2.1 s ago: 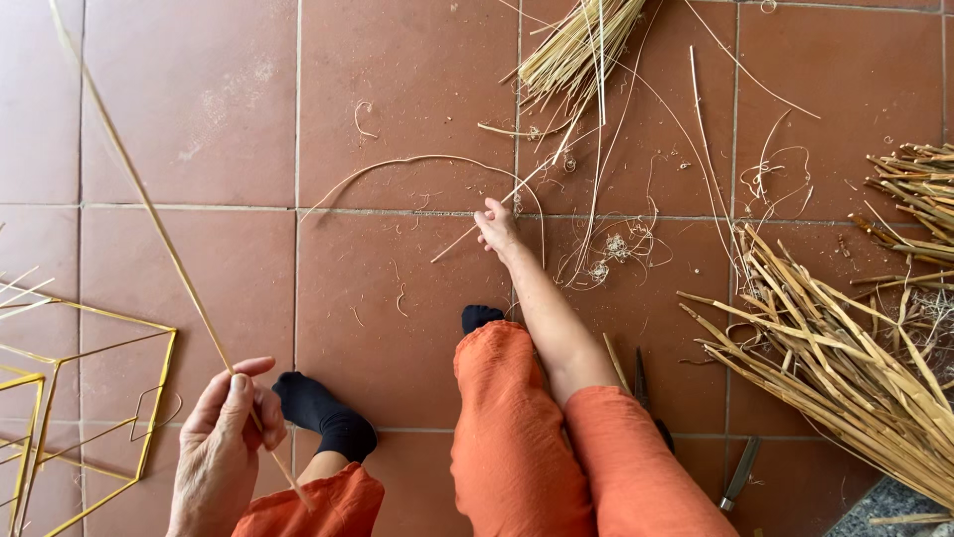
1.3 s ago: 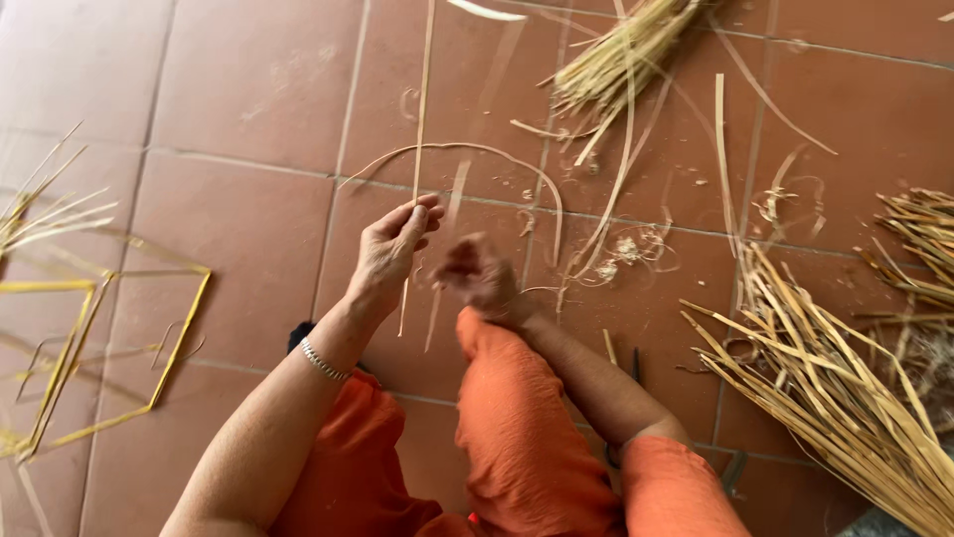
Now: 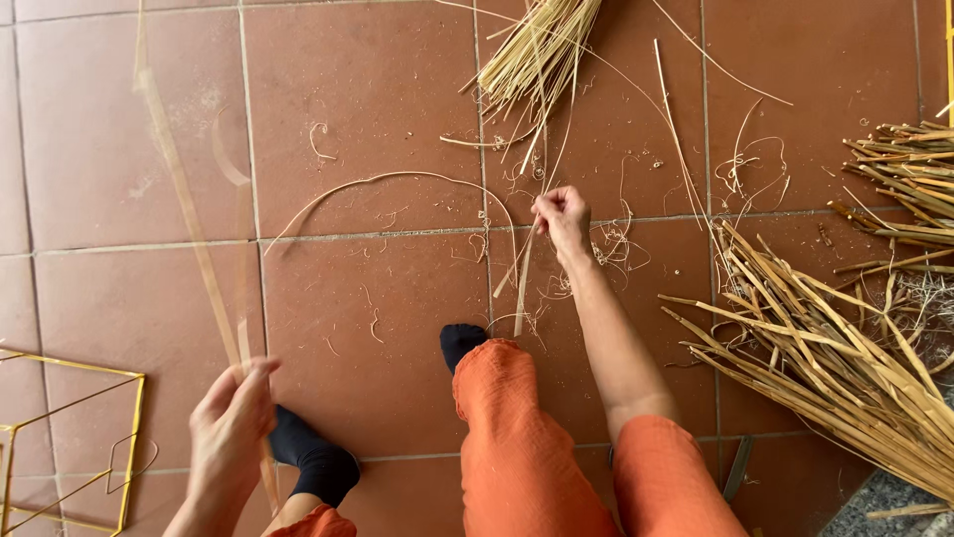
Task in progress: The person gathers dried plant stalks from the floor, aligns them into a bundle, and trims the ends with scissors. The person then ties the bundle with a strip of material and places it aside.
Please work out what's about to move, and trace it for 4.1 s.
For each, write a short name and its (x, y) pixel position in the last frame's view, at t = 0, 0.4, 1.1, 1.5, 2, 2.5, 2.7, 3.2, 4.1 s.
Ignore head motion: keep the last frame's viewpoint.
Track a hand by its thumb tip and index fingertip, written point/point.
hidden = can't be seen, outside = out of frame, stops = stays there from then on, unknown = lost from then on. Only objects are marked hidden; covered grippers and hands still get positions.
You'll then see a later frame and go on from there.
small bunch of thin straw strips: (209, 276) (424, 211) (429, 248) (283, 275) (198, 294) (216, 300) (221, 296) (271, 213) (233, 298)
long thin straw strip: (549, 179) (481, 239) (445, 201) hidden hidden hidden hidden hidden hidden
straight pale straw strip: (675, 134) (675, 134) (675, 134) (675, 134) (675, 134) (675, 134) (685, 121) (626, 191) hidden
tangle of straw shavings: (604, 254) (604, 254) (604, 254) (590, 326) (620, 356) (638, 326) stops
left hand: (257, 370)/(275, 364) (434, 278)/(438, 270) (434, 317)/(438, 317) (304, 301)/(318, 299) (250, 320)/(266, 316) (262, 312)/(262, 300) (267, 319)/(263, 302) (328, 298)/(326, 277) (279, 341)/(302, 332)
right hand: (542, 200)/(546, 201) (459, 285)/(460, 283) (523, 154)/(549, 110) (585, 210)/(584, 201) (625, 318)/(625, 313) (668, 213)/(690, 186) (668, 213)/(692, 190) (630, 221)/(629, 220) (522, 232)/(525, 229)

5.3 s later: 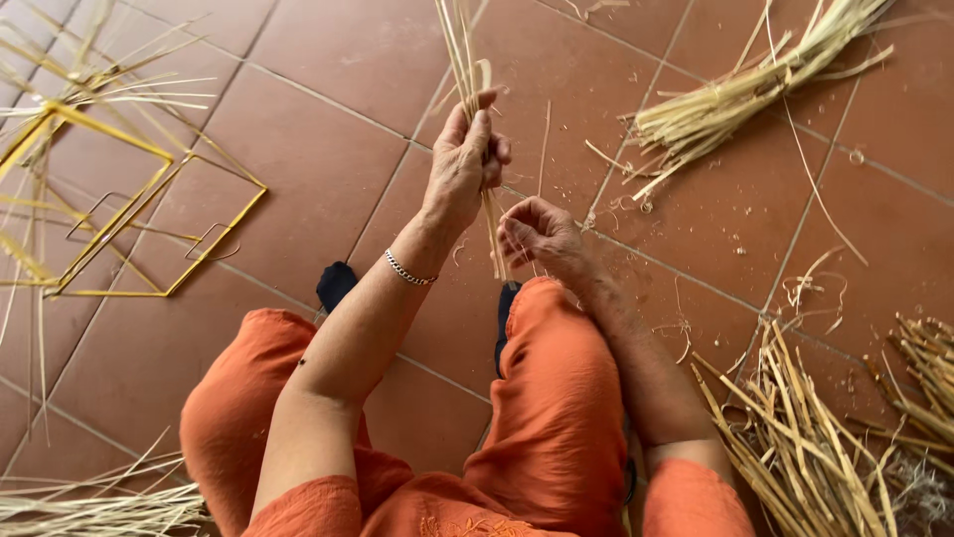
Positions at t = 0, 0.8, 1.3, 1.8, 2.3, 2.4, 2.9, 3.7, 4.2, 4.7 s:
small bunch of thin straw strips: (468, 90) (347, 108) (352, 135) (383, 144) (419, 159) (413, 159) (435, 151) (551, 199) (575, 240) (566, 258)
left hand: (481, 109)/(494, 92) (363, 111)/(375, 92) (357, 132)/(369, 113) (390, 154)/(401, 135) (443, 188)/(443, 160) (436, 186)/(438, 159) (456, 203)/(469, 185) (485, 293)/(503, 284) (471, 333)/(489, 330) (461, 333)/(477, 329)
right hand: (508, 218)/(503, 220) (561, 236)/(509, 222) (492, 272)/(480, 265) (499, 260)/(478, 267) (539, 230)/(501, 221) (534, 235)/(504, 232) (521, 247)/(498, 246) (567, 223)/(559, 211) (689, 222)/(667, 211) (670, 233)/(655, 229)

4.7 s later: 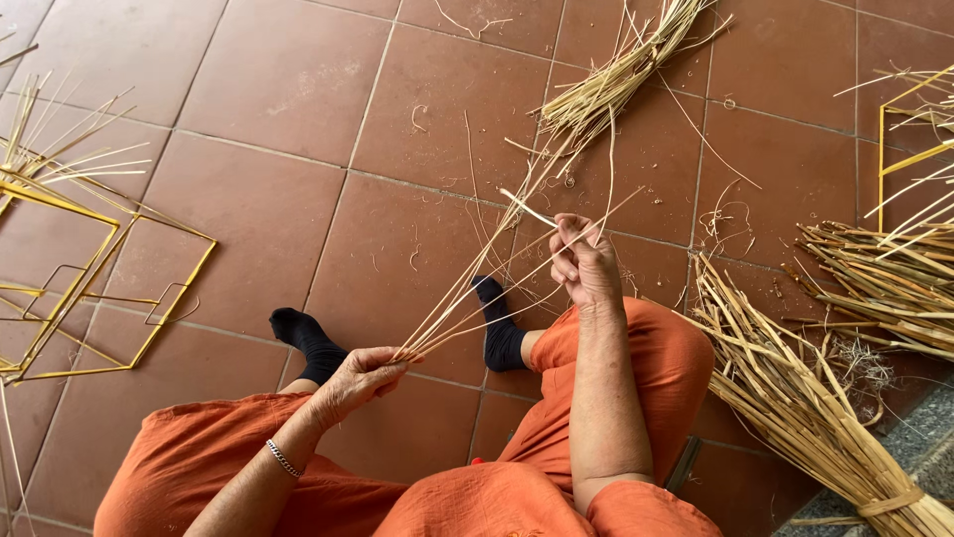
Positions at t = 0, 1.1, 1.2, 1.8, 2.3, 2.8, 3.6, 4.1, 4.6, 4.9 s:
small bunch of thin straw strips: (484, 268) (479, 267) (465, 261) (398, 231) (486, 246) (502, 245) (407, 255) (305, 226) (336, 220) (316, 204)
long pale straw strips: (574, 239) (790, 224) (806, 225) (664, 197) (609, 174) (581, 163) (725, 185) (835, 397) (780, 500) (729, 444)
left hand: (403, 366)/(420, 358) (384, 350)/(391, 348) (378, 348)/(383, 346) (375, 308)/(388, 315) (437, 339)/(443, 346) (432, 336)/(431, 331) (364, 314)/(366, 316) (324, 295)/(327, 289) (349, 281)/(356, 273) (341, 251)/(345, 243)
right hand: (568, 222)/(557, 222) (914, 176)/(926, 172) outside (680, 168)/(685, 168) (618, 163)/(622, 166) (584, 163)/(576, 153) (840, 151)/(822, 154) (915, 415)/(902, 414) (775, 485)/(763, 496) (663, 371)/(665, 368)

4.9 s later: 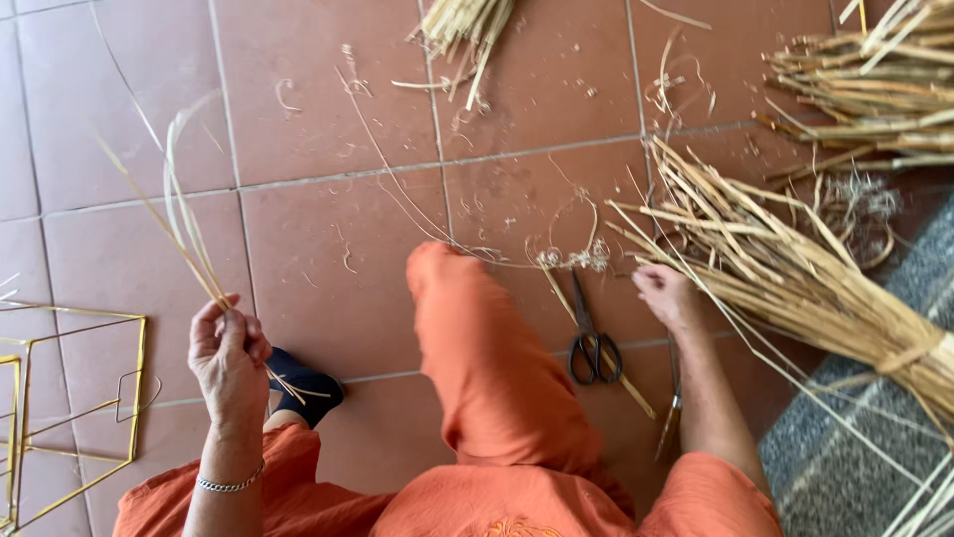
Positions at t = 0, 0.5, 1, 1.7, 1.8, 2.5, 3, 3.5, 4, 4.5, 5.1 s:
small bunch of thin straw strips: (194, 254) (192, 220) (215, 219) (200, 237) stops
tied bundle of pale straw strips: (470, 22) (470, 22) (476, 5) outside outside (417, 74) (446, 109) (471, 164) (488, 168) (541, 157) (485, 166)
handful of loose straw strips: hidden hidden hidden hidden hidden hidden (328, 235) (328, 235) (375, 204) (168, 170) (349, 199)
left hand: (233, 308)/(234, 296) (241, 279)/(243, 278) (264, 281)/(242, 279) (267, 292)/(244, 292) (276, 290)/(262, 287) (332, 284)/(332, 277) (321, 290)/(322, 282) (376, 282)/(356, 262) (450, 204)/(446, 202) (248, 209)/(269, 190) (422, 210)/(432, 214)
right hand: (638, 277)/(640, 272) (481, 133)/(500, 121) (455, 26)/(521, 2) (588, 39)/(593, 32) (576, 55)/(582, 63) (552, 233)/(565, 207) (570, 273)/(594, 249) (570, 356)/(612, 334) (571, 357)/(569, 354) (571, 326)/(557, 321) (548, 347)/(532, 344)

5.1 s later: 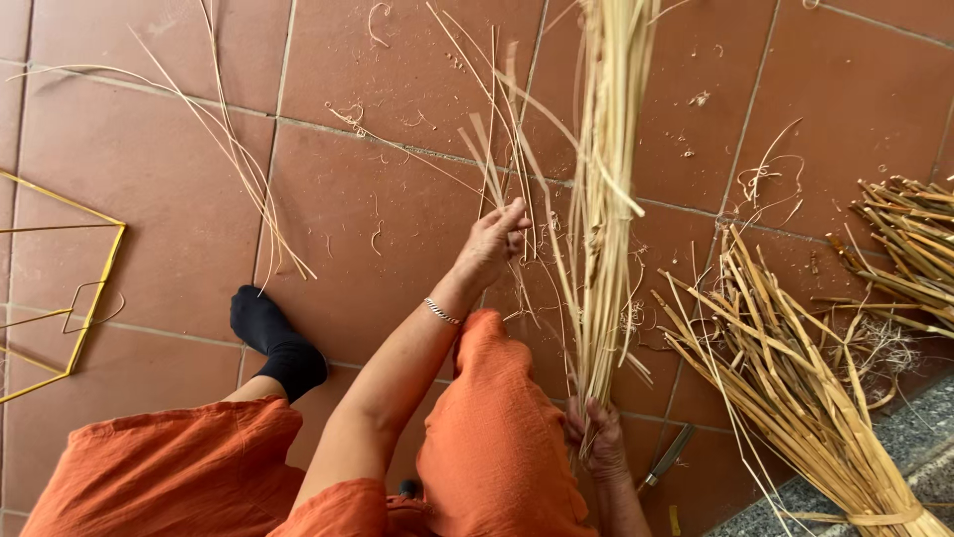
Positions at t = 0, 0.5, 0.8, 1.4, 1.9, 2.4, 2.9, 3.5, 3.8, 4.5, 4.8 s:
tied bundle of pale straw strips: (608, 186) (676, 194) (657, 209) (658, 208) (626, 205) (641, 205) (683, 200) (588, 181) (577, 190) (601, 188) (595, 186)
handful of loose straw strips: (504, 216) (472, 168) (439, 139) (514, 163) (562, 202) (454, 160) (466, 164) (549, 222) (555, 224) stops
left hand: (516, 204)/(522, 211) (479, 181)/(486, 183) (411, 134)/(419, 138) (490, 166)/(484, 157) (520, 218)/(524, 227) (402, 171)/(401, 175) (433, 184)/(445, 186) (555, 240)/(545, 247) (566, 248)/(556, 253) (558, 251)/(558, 237) (568, 265)/(562, 269)
right hand: (592, 399)/(569, 381) (620, 389)/(604, 389) (618, 383)/(607, 377) (607, 388)/(599, 395) (588, 381)/(590, 375) (595, 371)/(629, 369) (608, 369)/(616, 362) (554, 366)/(558, 357) (548, 368)/(554, 353) (571, 357)/(555, 351) (569, 356)/(556, 353)

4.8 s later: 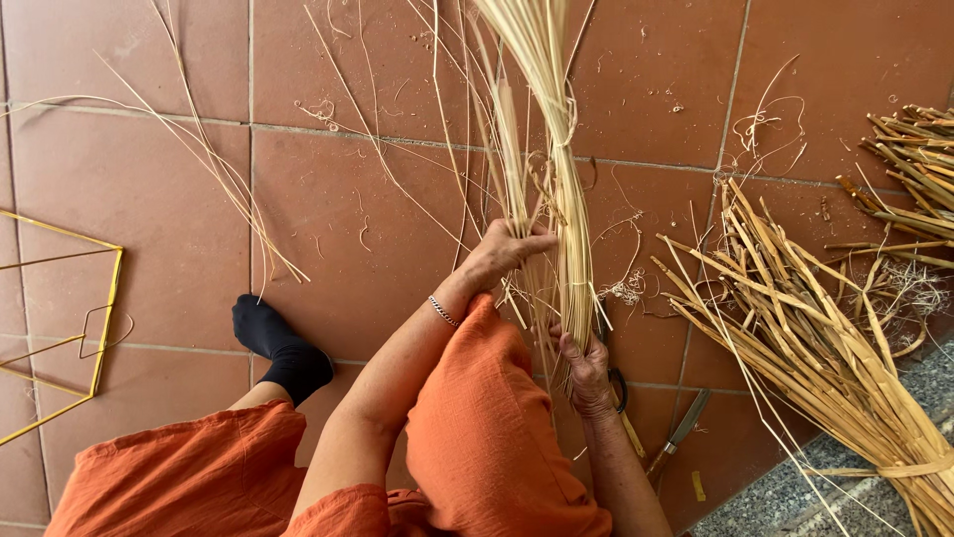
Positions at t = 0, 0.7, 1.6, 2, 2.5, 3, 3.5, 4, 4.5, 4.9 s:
tied bundle of pale straw strips: (563, 157) (671, 133) (741, 112) stops
handful of loose straw strips: (516, 209) (449, 198) (417, 179) (396, 173) (422, 186) (392, 245) (250, 298) (237, 315) (225, 319) (213, 307)
left hand: (555, 240)/(550, 245) (467, 197)/(484, 207) (438, 195)/(460, 206) (416, 189)/(434, 190) (430, 219)/(449, 215) (380, 288)/(411, 268) (274, 335)/(300, 318) (268, 334)/(280, 324) (257, 331)/(271, 314) (235, 318)/(254, 306)
right hand: (566, 333)/(554, 332) (616, 305)/(598, 304) (544, 186)/(556, 181) (557, 212)/(556, 215) (496, 209)/(488, 193) (498, 2)/outside (436, 53)/(438, 18) (507, 56)/outside (271, 317)/(269, 317) (283, 225)/(287, 228)

